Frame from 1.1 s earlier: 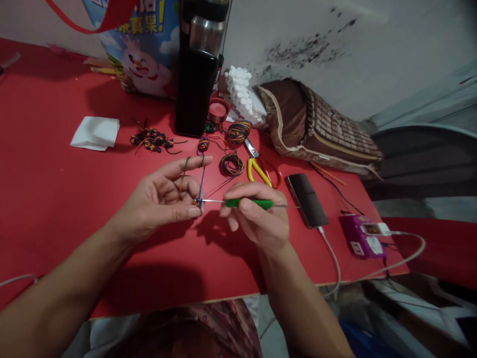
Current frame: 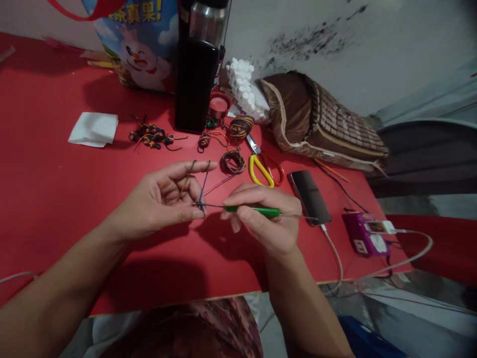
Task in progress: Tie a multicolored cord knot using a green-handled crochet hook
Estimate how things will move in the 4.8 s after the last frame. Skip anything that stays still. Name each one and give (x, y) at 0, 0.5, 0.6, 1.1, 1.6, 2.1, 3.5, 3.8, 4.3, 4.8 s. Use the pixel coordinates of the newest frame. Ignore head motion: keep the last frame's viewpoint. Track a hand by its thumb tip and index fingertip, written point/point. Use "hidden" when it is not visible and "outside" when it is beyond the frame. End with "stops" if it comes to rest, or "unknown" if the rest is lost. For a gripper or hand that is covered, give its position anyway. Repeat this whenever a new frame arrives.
green-handled crochet hook: (253, 211) (242, 208) (241, 208) (247, 209) (256, 213) (260, 218) (241, 192) (243, 192) (236, 193) (227, 184)
multicolored knotted cord piece: (199, 206) (200, 202) (201, 203) (199, 210) (194, 219) (194, 235) (204, 191) (200, 192) (201, 199) (199, 196)
left hand: (209, 219)/(216, 166) (211, 210)/(206, 141) (210, 211)/(204, 140) (206, 223)/(213, 148) (202, 233)/(224, 163) (196, 250)/(232, 188) (212, 195)/(194, 145) (211, 197)/(202, 153) (205, 190)/(209, 160) (205, 184)/(200, 150)
right hand: (234, 211)/(225, 201) (218, 207)/(212, 197) (215, 208)/(211, 196) (225, 213)/(220, 204) (234, 220)/(227, 212) (234, 233)/(226, 228) (221, 185)/(220, 182) (218, 185)/(218, 187) (207, 190)/(209, 183) (206, 193)/(202, 190)

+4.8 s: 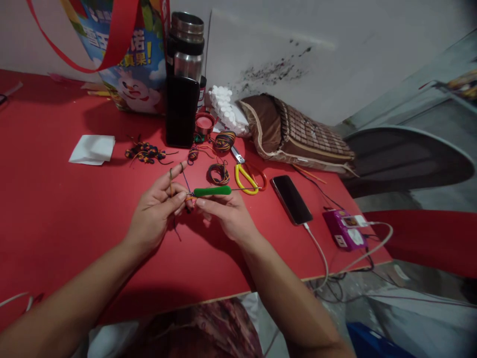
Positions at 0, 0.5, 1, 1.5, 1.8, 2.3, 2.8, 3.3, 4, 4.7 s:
green-handled crochet hook: (212, 191) (221, 201) (219, 203) (221, 202) (220, 201) (219, 201) (219, 196) (214, 198) (202, 188) (200, 184)
left hand: (193, 192)/(188, 163) (194, 196)/(188, 167) (197, 203)/(194, 170) (195, 200)/(187, 165) (196, 201)/(186, 164) (195, 200)/(187, 165) (199, 197)/(186, 161) (200, 203)/(194, 168) (194, 197)/(191, 174) (192, 196)/(190, 178)
right hand: (195, 200)/(191, 198) (198, 196)/(200, 193) (194, 199)/(195, 200) (197, 196)/(196, 197) (197, 196)/(196, 197) (195, 197)/(194, 195) (200, 192)/(199, 189) (195, 195)/(200, 201) (186, 204)/(196, 205) (193, 201)/(199, 195)

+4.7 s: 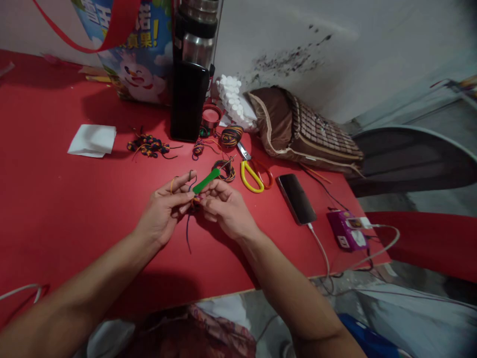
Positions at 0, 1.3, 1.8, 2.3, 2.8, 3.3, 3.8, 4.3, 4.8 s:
green-handled crochet hook: (206, 181) (207, 179) (206, 178) (197, 173) (218, 199) (218, 198) (215, 197) (214, 198) (215, 206)
left hand: (198, 194)/(195, 174) (200, 190)/(194, 173) (196, 197)/(198, 179) (195, 191)/(193, 176) (207, 201)/(204, 173) (208, 202)/(199, 158) (204, 200)/(196, 158) (205, 200)/(197, 162) (202, 199)/(188, 160)
right hand: (198, 199)/(204, 193) (198, 192)/(202, 198) (198, 198)/(203, 198) (207, 186)/(205, 186) (209, 187)/(208, 189) (212, 184)/(207, 189) (210, 185)/(206, 191) (211, 185)/(201, 192) (202, 194)/(195, 196)

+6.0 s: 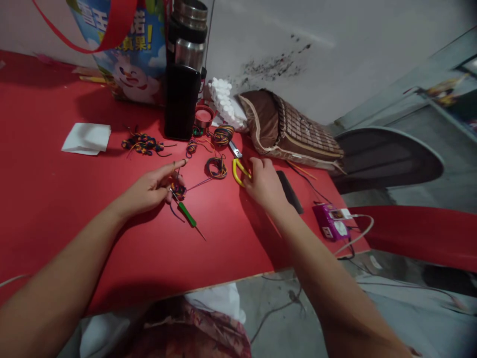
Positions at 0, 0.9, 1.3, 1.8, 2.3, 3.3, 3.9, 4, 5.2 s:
green-handled crochet hook: (187, 214) (187, 214) (187, 214) (187, 214) (187, 214) (187, 214) (186, 231) (186, 231) (220, 189)
multicolored knotted cord piece: (178, 192) (180, 196) (179, 200) (181, 202) (181, 203) (181, 203) (178, 203) (179, 202) (192, 193)
yellow and red handled scissors: (241, 164) (247, 194) (251, 213) (220, 204) (218, 203) (257, 204) stops
left hand: (172, 192)/(185, 161) (169, 195)/(182, 161) (173, 194)/(185, 165) (173, 196)/(190, 170) (174, 195)/(191, 169) (172, 197)/(192, 170) (169, 199)/(194, 174) (169, 200)/(193, 174) (182, 193)/(192, 161)

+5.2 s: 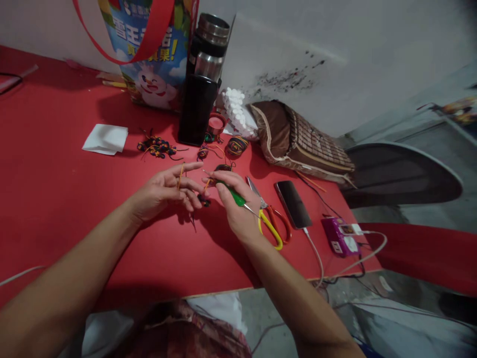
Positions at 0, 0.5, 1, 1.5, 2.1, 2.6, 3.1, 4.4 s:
green-handled crochet hook: (236, 196) (241, 186) (256, 183) (232, 192) (233, 190) (229, 189) (229, 187) (216, 187)
multicolored knotted cord piece: (203, 197) (202, 195) (224, 181) (199, 202) (197, 199) (196, 200) (197, 201) (188, 207)
left hand: (195, 196)/(204, 166) (206, 203)/(207, 174) (173, 159)/(169, 160) (208, 191)/(204, 181) (209, 187)/(206, 196) (210, 192)/(206, 192) (210, 189)/(207, 198) (205, 189)/(200, 196)
right hand: (218, 184)/(210, 177) (224, 177)/(220, 169) (238, 173)/(235, 167) (209, 184)/(203, 179) (211, 186)/(208, 183) (211, 185)/(206, 179) (209, 185)/(207, 185) (204, 191)/(206, 192)

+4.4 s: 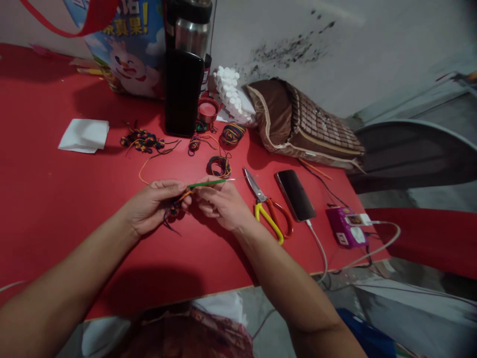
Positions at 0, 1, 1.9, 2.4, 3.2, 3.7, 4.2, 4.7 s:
green-handled crochet hook: (205, 184) (212, 184) (212, 182) (220, 180) (214, 206) (216, 202) (193, 188) (191, 195)
multicolored knotted cord piece: (175, 208) (176, 204) (173, 205) (175, 196) (172, 197) (173, 197) (175, 198) (184, 200)
left hand: (193, 187)/(189, 194) (198, 190)/(192, 183) (193, 189)/(185, 189) (190, 186)/(182, 187) (186, 183)/(179, 182) (186, 178)/(179, 178) (191, 182)/(185, 184) (197, 186)/(194, 191)
right hand: (192, 189)/(196, 189) (201, 181)/(199, 183) (204, 177)/(199, 178) (211, 173)/(206, 175) (197, 198)/(183, 191) (201, 188)/(189, 175) (200, 182)/(191, 179) (193, 190)/(192, 190)

